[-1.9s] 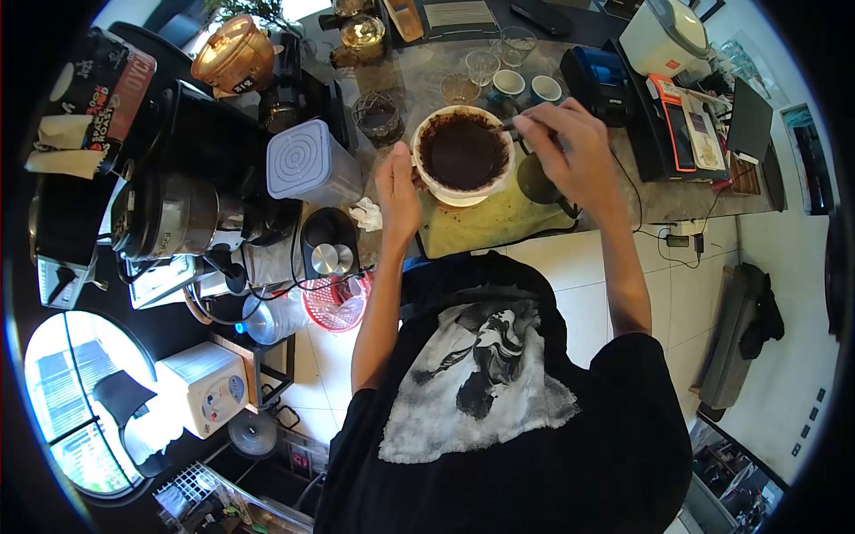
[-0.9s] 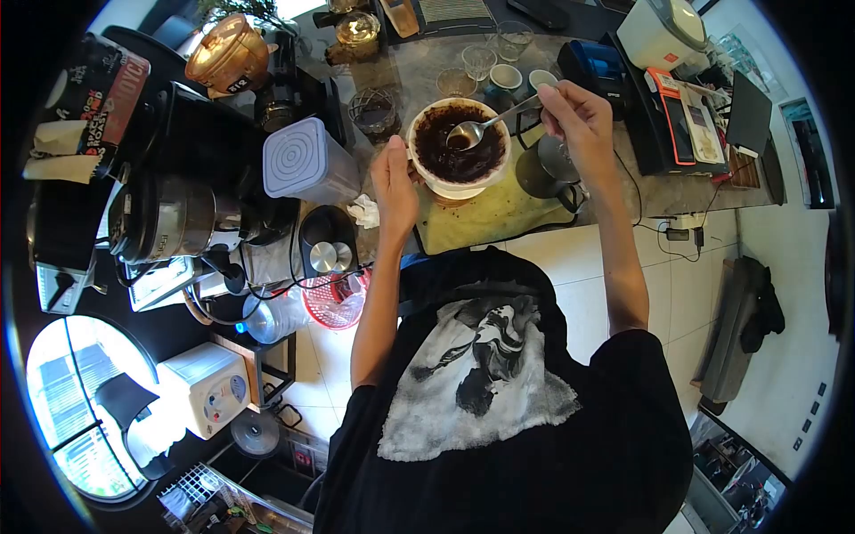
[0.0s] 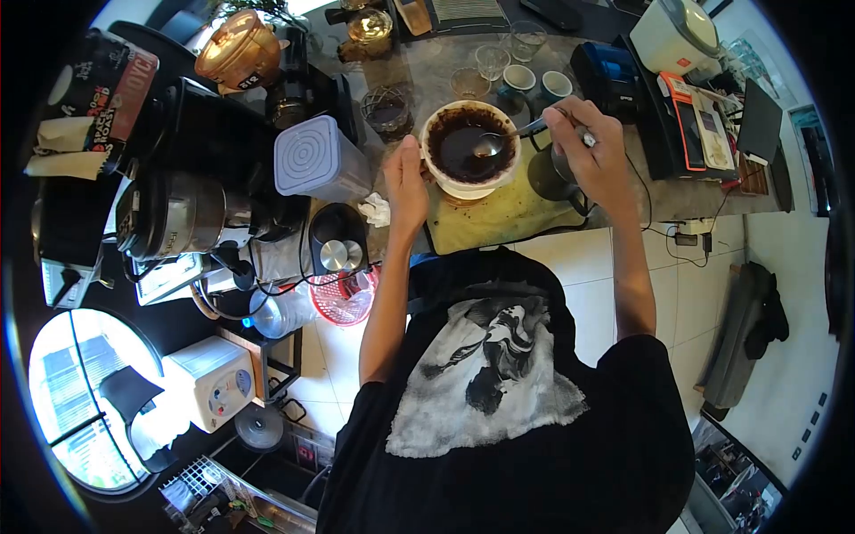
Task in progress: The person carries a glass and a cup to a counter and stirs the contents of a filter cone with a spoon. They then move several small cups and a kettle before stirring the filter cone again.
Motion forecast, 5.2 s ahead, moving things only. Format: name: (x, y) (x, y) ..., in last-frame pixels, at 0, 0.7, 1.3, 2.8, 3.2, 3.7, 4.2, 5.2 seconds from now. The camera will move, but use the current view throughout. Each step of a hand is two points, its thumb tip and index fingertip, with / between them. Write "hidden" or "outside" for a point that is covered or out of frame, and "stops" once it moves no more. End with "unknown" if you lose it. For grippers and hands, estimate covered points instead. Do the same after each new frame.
left hand: (405, 139)/(429, 155) (406, 142)/(430, 157) (411, 144)/(432, 159) (418, 153)/(426, 155) (414, 149)/(426, 158) stops
right hand: (547, 115)/(548, 118) (546, 111)/(547, 119) (537, 116)/(541, 123) (536, 108)/(536, 130) (534, 116)/(539, 132) (524, 126)/(533, 133) (536, 123)/(541, 129) (544, 113)/(546, 120)

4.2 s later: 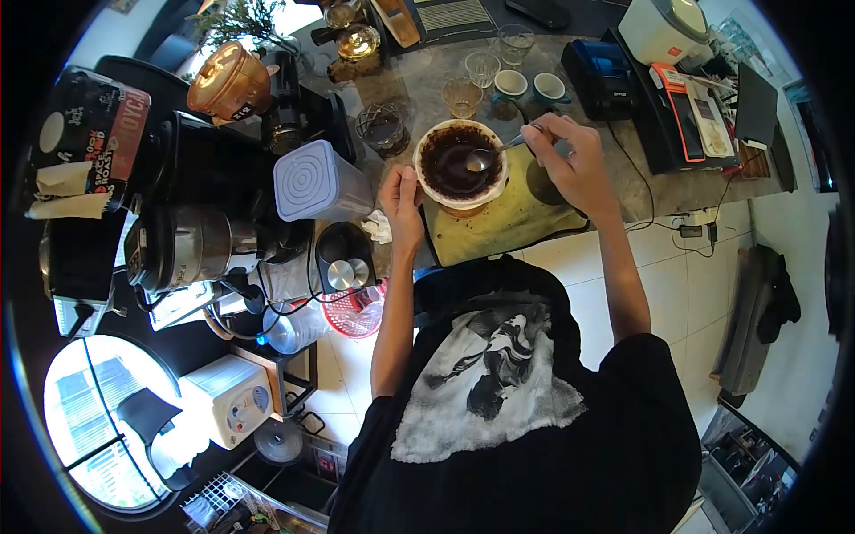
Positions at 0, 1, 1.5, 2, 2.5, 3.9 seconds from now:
metal spoon: (505, 147) (508, 137) (510, 141) (510, 139) (505, 135) (490, 136)
right hand: (526, 134)/(532, 139) (533, 124)/(537, 130) (536, 127)/(541, 132) (533, 126)/(537, 128) (529, 124)/(532, 125) (522, 107)/(523, 129)

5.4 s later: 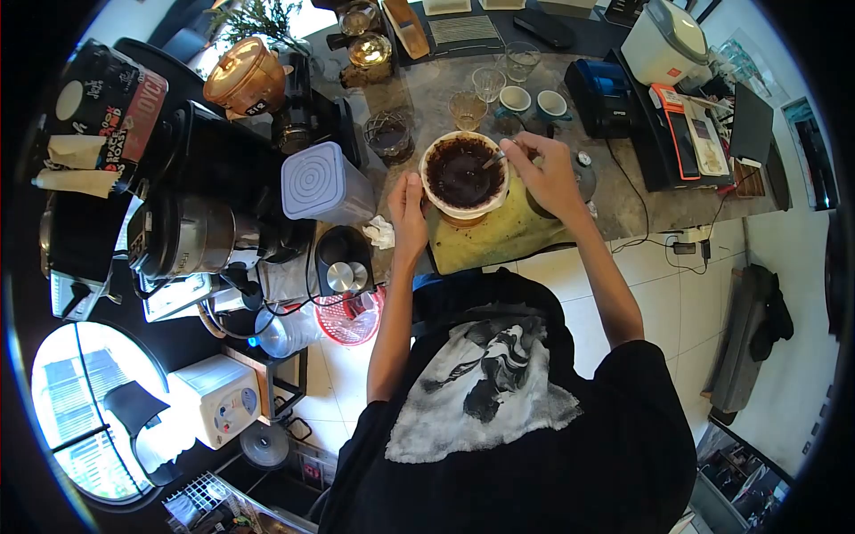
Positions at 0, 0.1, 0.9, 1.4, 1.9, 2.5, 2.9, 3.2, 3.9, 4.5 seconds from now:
metal spoon: (494, 159) (495, 158) (480, 177) (498, 153) (491, 161) (485, 145) (489, 177) (478, 170) (500, 150) (509, 155)
right hand: (503, 147)/(510, 155) (507, 143)/(510, 157) (493, 170)/(499, 167) (511, 151)/(517, 152) (501, 152)/(500, 145) (501, 139)/(502, 132) (492, 160)/(505, 153) (482, 167)/(491, 160) (512, 147)/(516, 136) (525, 155)/(524, 142)

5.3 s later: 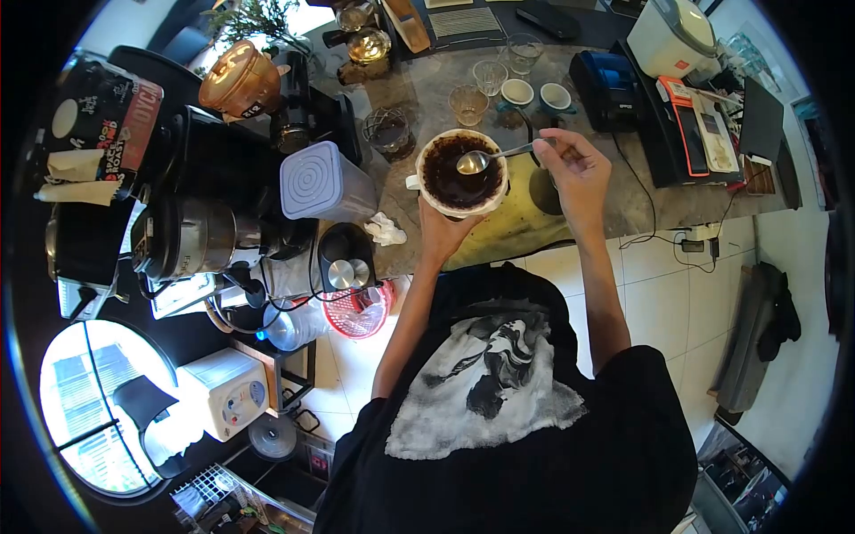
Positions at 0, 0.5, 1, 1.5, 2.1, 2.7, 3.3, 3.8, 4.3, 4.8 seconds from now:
metal spoon: (505, 154) (505, 158) (485, 165) (495, 157) (502, 145) (503, 151) (502, 173) (499, 176) (514, 175) (400, 96)
left hand: (486, 215)/(453, 175) (486, 211)/(460, 178) (485, 210)/(460, 178) (485, 211)/(462, 181) (486, 210)/(461, 178) (486, 217)/(454, 179) (473, 211)/(439, 176) (475, 204)/(456, 170) (471, 216)/(451, 170) (463, 228)/(429, 163)
right hand: (538, 145)/(540, 132) (534, 146)/(538, 133) (495, 161)/(499, 155) (514, 142)/(520, 161) (535, 137)/(535, 149) (530, 160)/(534, 156) (538, 188)/(534, 185) (524, 193)/(525, 192) (555, 191)/(547, 191) (414, 79)/(425, 86)

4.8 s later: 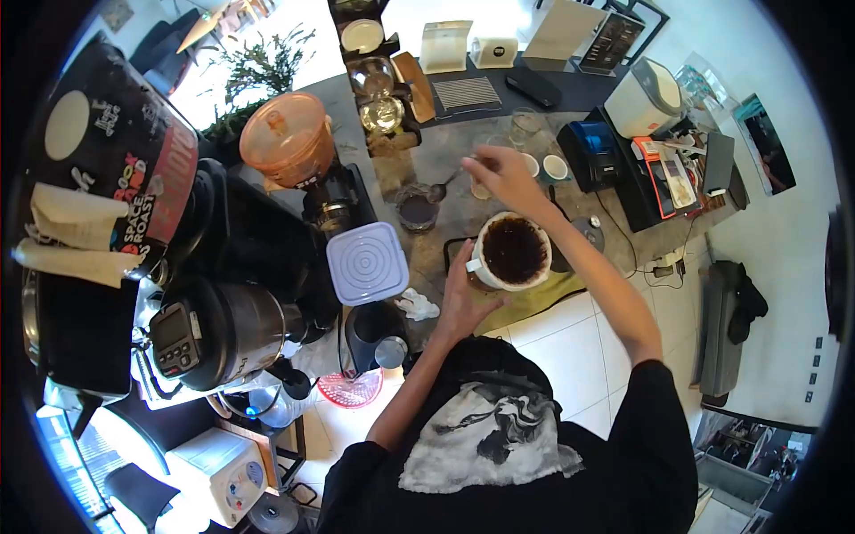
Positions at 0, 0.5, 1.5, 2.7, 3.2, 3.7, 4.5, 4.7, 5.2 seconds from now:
metal spoon: (452, 178) (432, 193) hidden hidden hidden hidden hidden hidden hidden
small clear ribbed glass: (500, 151) (500, 151) (493, 149) (479, 145) (478, 136) stops
small amber glass: (481, 188) (481, 188) (481, 188) (481, 188) (481, 188) (481, 188) (481, 188) (468, 180) (464, 180)
left hand: (508, 298)/(473, 241) (509, 295)/(482, 247) (507, 297)/(491, 281) unknown
right hand: (469, 163)/(474, 169) (437, 193)/(442, 189) (488, 155)/(468, 129) (488, 155)/(462, 125) (527, 183)/(518, 149) (528, 187)/(523, 150) (493, 192)/(462, 151) (482, 199)/(446, 164) (529, 163)/(512, 128)

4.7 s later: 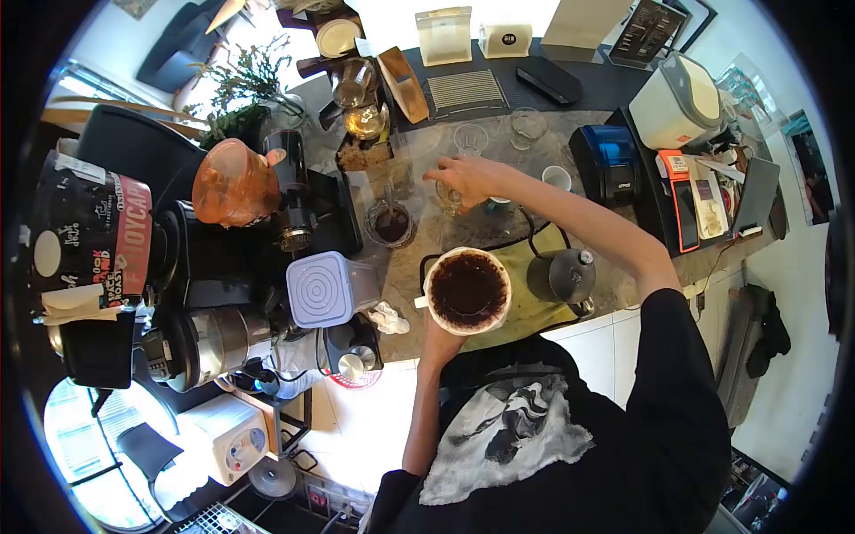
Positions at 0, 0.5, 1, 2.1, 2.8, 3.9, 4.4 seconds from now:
metal spoon: hidden hidden hidden hidden (394, 206) (490, 286) (487, 268)
teal cup with white interior: (556, 180) (556, 180) (540, 185) stops
right hand: (463, 216)/(426, 177) (519, 178)/(501, 136) (540, 203)/(534, 168) (416, 175)/(415, 148) (400, 204)/(406, 197) (494, 276)/(503, 266) (485, 254)/(503, 251)

